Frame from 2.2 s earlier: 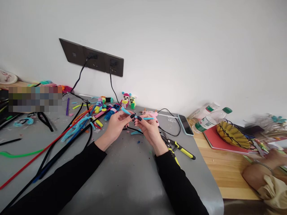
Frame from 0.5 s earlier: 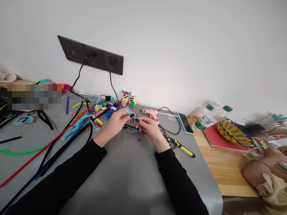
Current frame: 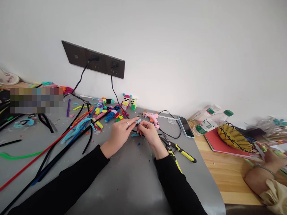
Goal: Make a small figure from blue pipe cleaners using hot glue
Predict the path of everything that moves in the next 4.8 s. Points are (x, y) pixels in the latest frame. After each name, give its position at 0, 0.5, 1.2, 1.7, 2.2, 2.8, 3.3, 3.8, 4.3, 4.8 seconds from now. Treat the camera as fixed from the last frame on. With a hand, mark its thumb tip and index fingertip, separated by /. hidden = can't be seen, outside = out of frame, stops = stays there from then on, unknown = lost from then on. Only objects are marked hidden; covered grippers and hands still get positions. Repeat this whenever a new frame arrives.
folded light blue pipe cleaner: (138, 121) (143, 127) (139, 117) (139, 121) (138, 122) (137, 116) (139, 119) (140, 121) (138, 122) (138, 124)
left hand: (134, 122)/(138, 119) (137, 124)/(142, 125) (138, 120)/(137, 123) (139, 123)/(136, 129) (136, 123)/(136, 126) (137, 122)/(135, 127) (138, 123)/(134, 131) stops
right hand: (135, 125)/(139, 129) (137, 124)/(139, 127) (141, 120)/(143, 119) (141, 120)/(140, 119) (142, 120)/(142, 120) (143, 119)/(145, 119) (141, 119)/(143, 121) (141, 122)/(140, 119) (142, 120)/(138, 120) (141, 121)/(139, 122)

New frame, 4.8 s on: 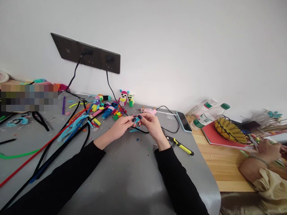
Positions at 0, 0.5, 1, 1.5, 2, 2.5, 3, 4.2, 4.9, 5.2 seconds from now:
left hand: (137, 120)/(132, 127) (134, 120)/(134, 118) (133, 118)/(134, 120) (133, 117)/(133, 121) (135, 119)/(133, 126) (134, 118)/(136, 119) (131, 117)/(134, 120) (132, 119)/(137, 121) (139, 120)/(134, 128) (138, 121)/(129, 131)
right hand: (138, 116)/(137, 118) (140, 114)/(141, 117) (141, 113)/(141, 115) (142, 112)/(142, 115) (146, 111)/(145, 113) (142, 114)/(141, 114) (140, 114)/(139, 112) (142, 113)/(143, 117) stops

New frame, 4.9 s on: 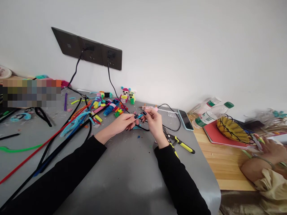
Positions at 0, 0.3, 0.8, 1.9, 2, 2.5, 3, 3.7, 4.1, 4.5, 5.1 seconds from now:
folded light blue pipe cleaner: (140, 116) (140, 117) (139, 116) (138, 114) (139, 113) (138, 112) (136, 109) (135, 110) (136, 111) (132, 110) (131, 111)
left hand: (141, 117)/(135, 125) (139, 119)/(130, 128) (140, 114)/(134, 122) (137, 116)/(137, 116) (136, 116)/(137, 116) (137, 116)/(135, 117) (137, 112)/(133, 115) (137, 113)/(132, 117) (137, 112)/(134, 117) (133, 112)/(131, 117) (135, 115)/(128, 121)
right hand: (143, 111)/(144, 114) (143, 111)/(144, 114) (145, 112)/(145, 114) (140, 111)/(140, 111) (140, 112)/(140, 112) (139, 112)/(140, 114) (139, 113)/(140, 113) (142, 111)/(141, 108) (143, 109)/(144, 116) (140, 111)/(141, 112) (142, 113)/(140, 116)

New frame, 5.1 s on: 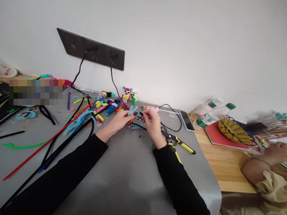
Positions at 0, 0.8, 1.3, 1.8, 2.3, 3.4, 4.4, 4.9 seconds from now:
folded light blue pipe cleaner: (133, 110) (139, 118) (133, 112) (132, 113) (140, 118) (131, 110) stops
left hand: (136, 114)/(129, 121) (133, 114)/(136, 118) (136, 113)/(131, 119) (138, 115)/(132, 117) (137, 117)/(137, 122) (135, 112)/(128, 119) (136, 115)/(132, 117) (135, 114)/(129, 119)
right hand: (143, 113)/(141, 115) (141, 112)/(144, 119) (142, 113)/(142, 119) (141, 115)/(143, 122) (138, 115)/(143, 123) (139, 113)/(139, 118) (139, 114)/(139, 117) (139, 113)/(140, 120)

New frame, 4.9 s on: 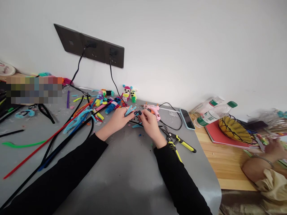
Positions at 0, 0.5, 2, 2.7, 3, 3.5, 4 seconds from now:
left hand: (135, 112)/(129, 117) (136, 112)/(131, 118) (129, 111)/(125, 118) (131, 112)/(131, 113) (130, 110)/(132, 107) (129, 108)/(132, 107) (128, 104)/(128, 110)

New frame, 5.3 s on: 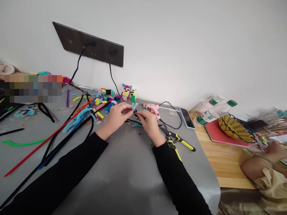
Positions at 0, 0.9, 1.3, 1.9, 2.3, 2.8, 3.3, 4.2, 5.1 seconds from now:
folded light blue pipe cleaner: (134, 107) (132, 108) (121, 118) (117, 119) stops
pink hot glue gun: (153, 108) (152, 107) (156, 104) (134, 115) (132, 116) (131, 116) (131, 117) (132, 116) (133, 116)
left hand: (133, 110)/(132, 111) (131, 109)/(129, 111) (118, 122)/(118, 123) (114, 123)/(114, 125) (113, 122)/(113, 125) (114, 122)/(112, 125) (114, 122)/(112, 125) (114, 122)/(113, 124) (112, 120)/(113, 124)
right hand: (138, 114)/(134, 115) (150, 109)/(157, 110) (155, 109)/(159, 106) (138, 121)/(141, 117) (136, 121)/(139, 117) (135, 122)/(137, 118) (135, 122)/(137, 118) (136, 121)/(138, 118) (137, 120)/(139, 117)

